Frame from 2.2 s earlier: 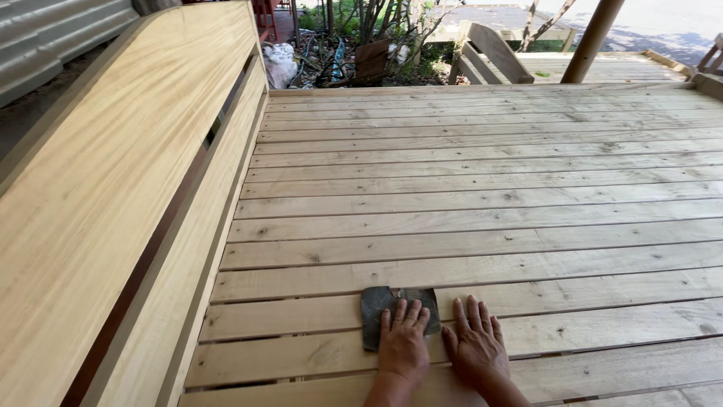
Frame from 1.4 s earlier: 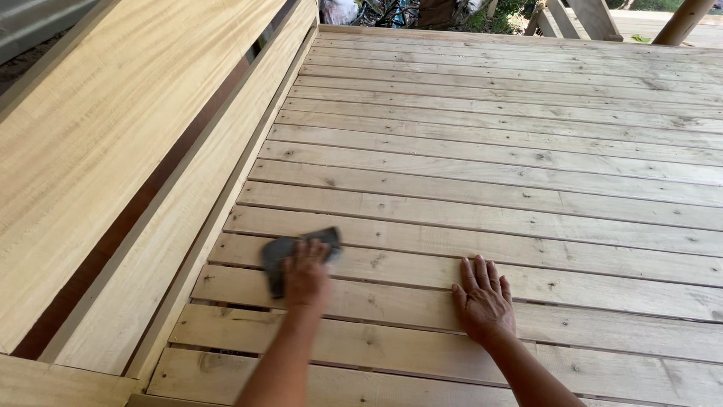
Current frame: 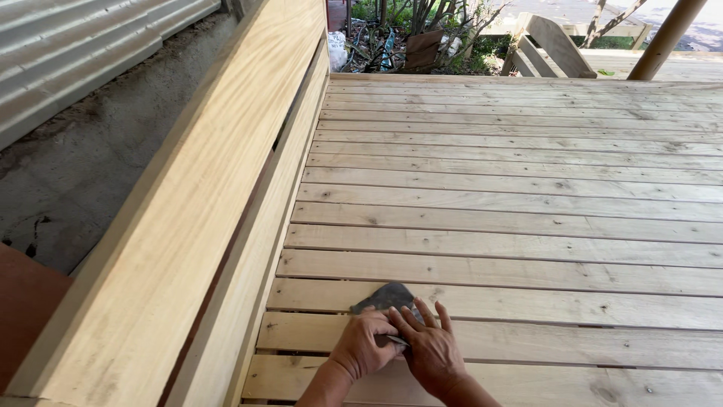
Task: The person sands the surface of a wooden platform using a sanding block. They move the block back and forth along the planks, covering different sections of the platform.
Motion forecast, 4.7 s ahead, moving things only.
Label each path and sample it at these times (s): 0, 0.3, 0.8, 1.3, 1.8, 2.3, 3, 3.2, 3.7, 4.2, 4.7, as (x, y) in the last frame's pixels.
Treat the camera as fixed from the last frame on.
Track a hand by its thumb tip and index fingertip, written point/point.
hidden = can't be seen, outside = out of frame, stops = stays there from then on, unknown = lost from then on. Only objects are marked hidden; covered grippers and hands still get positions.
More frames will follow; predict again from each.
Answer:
dark gray sandpaper sheet: (387, 305) (396, 320) (532, 341) (381, 306) (367, 301) (332, 297) (292, 339) (310, 294) (314, 285) (315, 273) (316, 264)
left hand: (398, 348)/(397, 336) (339, 321)/(331, 294) (351, 317)/(341, 289) (339, 301)/(336, 291) (330, 307)/(323, 290) (306, 311)/(297, 298) (345, 311)/(341, 299) (357, 306)/(353, 292) (354, 296)/(351, 285) (360, 291)/(356, 279) (348, 275)/(345, 264)
right hand: (404, 346)/(392, 308) (391, 363)/(372, 322) (491, 333)/(503, 310) (368, 332)/(355, 301) (340, 332)/(341, 301) (300, 341)/(300, 301) (281, 355)/(271, 322) (288, 321)/(278, 291) (300, 307)/(284, 282) (297, 293)/(287, 271) (305, 295)/(289, 265)

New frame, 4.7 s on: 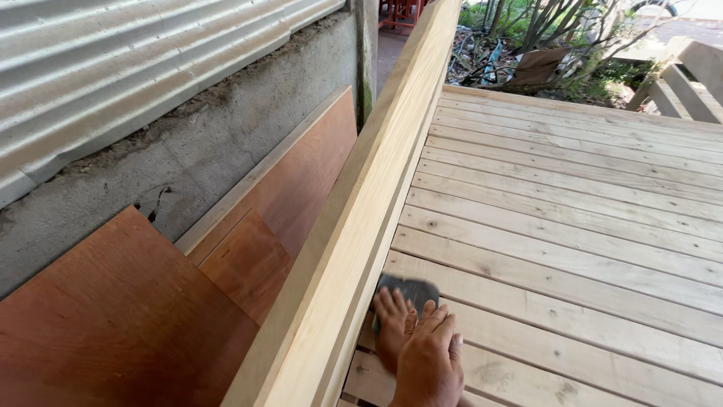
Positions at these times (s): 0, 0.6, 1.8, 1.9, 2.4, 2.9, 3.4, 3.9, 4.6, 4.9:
dark gray sandpaper sheet: (406, 300) (412, 272) (420, 265) (420, 242) (419, 238) (394, 311) (412, 309) (392, 348) (403, 372) (396, 340)
left hand: (456, 337)/(450, 319) (445, 323)/(437, 311) (415, 312)/(410, 302) (407, 318)/(402, 307) (410, 331)/(407, 323) (463, 347)/(458, 331) (492, 372)/(486, 350) (487, 401)/(477, 378) (494, 400)/(482, 391) outside/(492, 393)
right hand: (387, 330)/(376, 292) (391, 290)/(384, 258) (401, 281)/(393, 253) (407, 253)/(393, 231) (389, 256)/(394, 228) (374, 339)/(365, 306) (393, 335)/(379, 302) (373, 381)/(361, 343) (390, 398)/(373, 359) (378, 375)/(363, 336)

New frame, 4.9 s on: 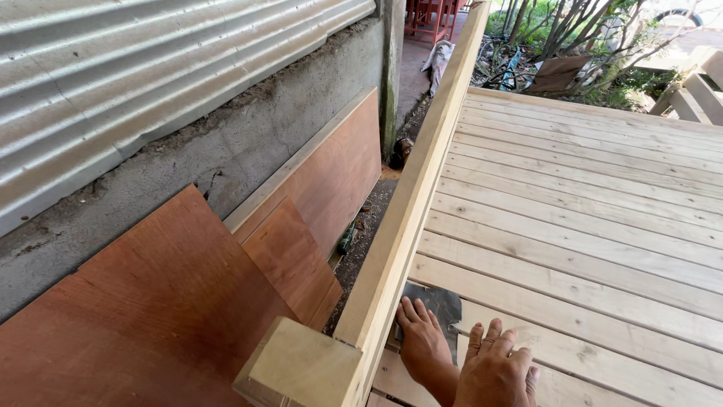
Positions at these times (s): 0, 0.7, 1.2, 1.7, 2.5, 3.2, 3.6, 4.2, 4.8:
dark gray sandpaper sheet: (430, 313) (434, 347) (437, 357) (434, 368) (412, 375) (445, 405) (435, 401) outside outside
left hand: (535, 370)/(523, 356) (538, 372)/(525, 356) (557, 378)/(537, 368) (489, 403)/(471, 383) (547, 350)/(525, 351) (474, 290)/(466, 292) (492, 297)/(475, 295) (448, 309)/(431, 317) (466, 316)/(451, 316)
right hand: (415, 343)/(400, 309) (410, 367)/(396, 334) (408, 385)/(399, 353) (570, 369)/(543, 340) outside outside outside outside outside

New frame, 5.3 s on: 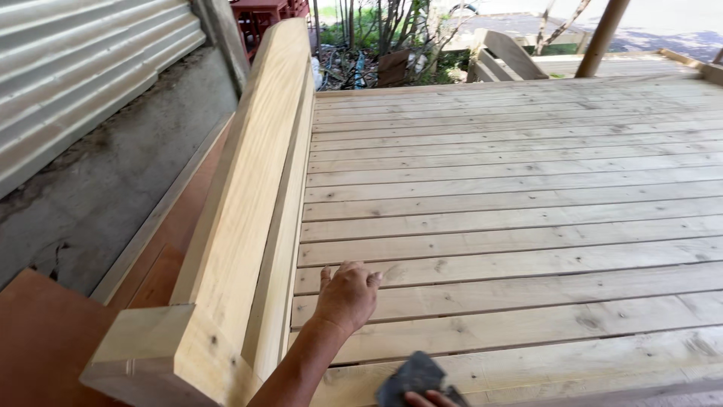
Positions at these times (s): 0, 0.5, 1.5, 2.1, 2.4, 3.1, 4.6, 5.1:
dark gray sandpaper sheet: (418, 383) (444, 379) (558, 365) (662, 354) outside outside (681, 401) outside
left hand: (379, 271)/(369, 281) (405, 278)/(390, 282) (499, 299)/(479, 286) (492, 314)/(466, 300) (489, 312)/(462, 299) (478, 320)/(459, 301) (585, 312)/(578, 297) (646, 310)/(629, 293)
right hand: (385, 406)/(367, 380) outside/(407, 386) (544, 390)/(532, 356) (644, 362)/(625, 338) (718, 356)/(694, 331) outside (644, 397)/(675, 386) outside

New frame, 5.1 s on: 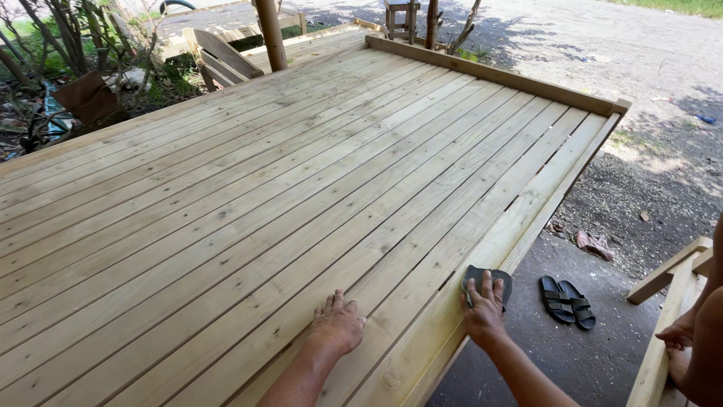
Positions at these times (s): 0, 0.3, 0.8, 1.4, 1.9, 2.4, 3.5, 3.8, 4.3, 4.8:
dark gray sandpaper sheet: (486, 289) (465, 320) (464, 318) (446, 344) (457, 333) (482, 293) (486, 265) (512, 242) (504, 243) (492, 254)
left hand: (364, 319)/(353, 302) (401, 286)/(388, 273) (418, 280)/(407, 268) (398, 305)/(394, 288) (399, 305)/(396, 286) (394, 297)/(387, 288) (384, 300)/(376, 294) (382, 304)/(366, 291) (395, 303)/(375, 291) (388, 298)/(369, 291)
right hand: (459, 299)/(465, 280) (447, 335)/(449, 311) (451, 341)/(447, 314) (437, 367)/(431, 340) (447, 351)/(442, 326) (470, 310)/(465, 290) (484, 284)/(471, 270) (505, 262)/(492, 249) (501, 264)/(486, 253) (492, 276)/(477, 264)

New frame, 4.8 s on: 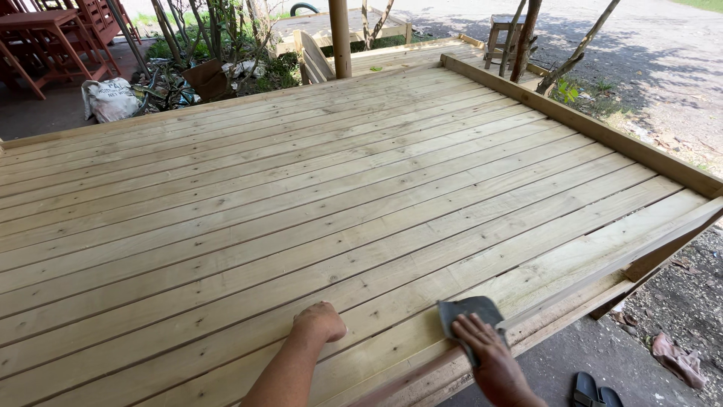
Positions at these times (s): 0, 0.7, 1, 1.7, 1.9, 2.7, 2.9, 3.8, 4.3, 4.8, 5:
dark gray sandpaper sheet: (471, 322) (500, 314) (447, 333) (507, 306) (422, 346) (455, 327) (471, 321) (433, 339) (442, 342) (416, 363) (454, 343)
left hand: (333, 329)/(323, 315) (329, 333)/(328, 309) (325, 333)/(329, 306) (340, 328)/(332, 308) (338, 323)/(331, 306) (326, 329)/(333, 307) (329, 325)/(331, 309) (335, 310)/(339, 304) (338, 310)/(341, 306) (333, 312)/(338, 313) (331, 311)/(337, 314)
right hand: (462, 347)/(450, 326) (474, 330)/(469, 311) (443, 357)/(431, 338) (487, 322)/(481, 304) (418, 366)/(408, 343) (445, 350)/(432, 331) (450, 342)/(443, 322) (423, 369)/(414, 345) (427, 366)/(419, 349) (401, 380)/(401, 374) (426, 363)/(424, 357)

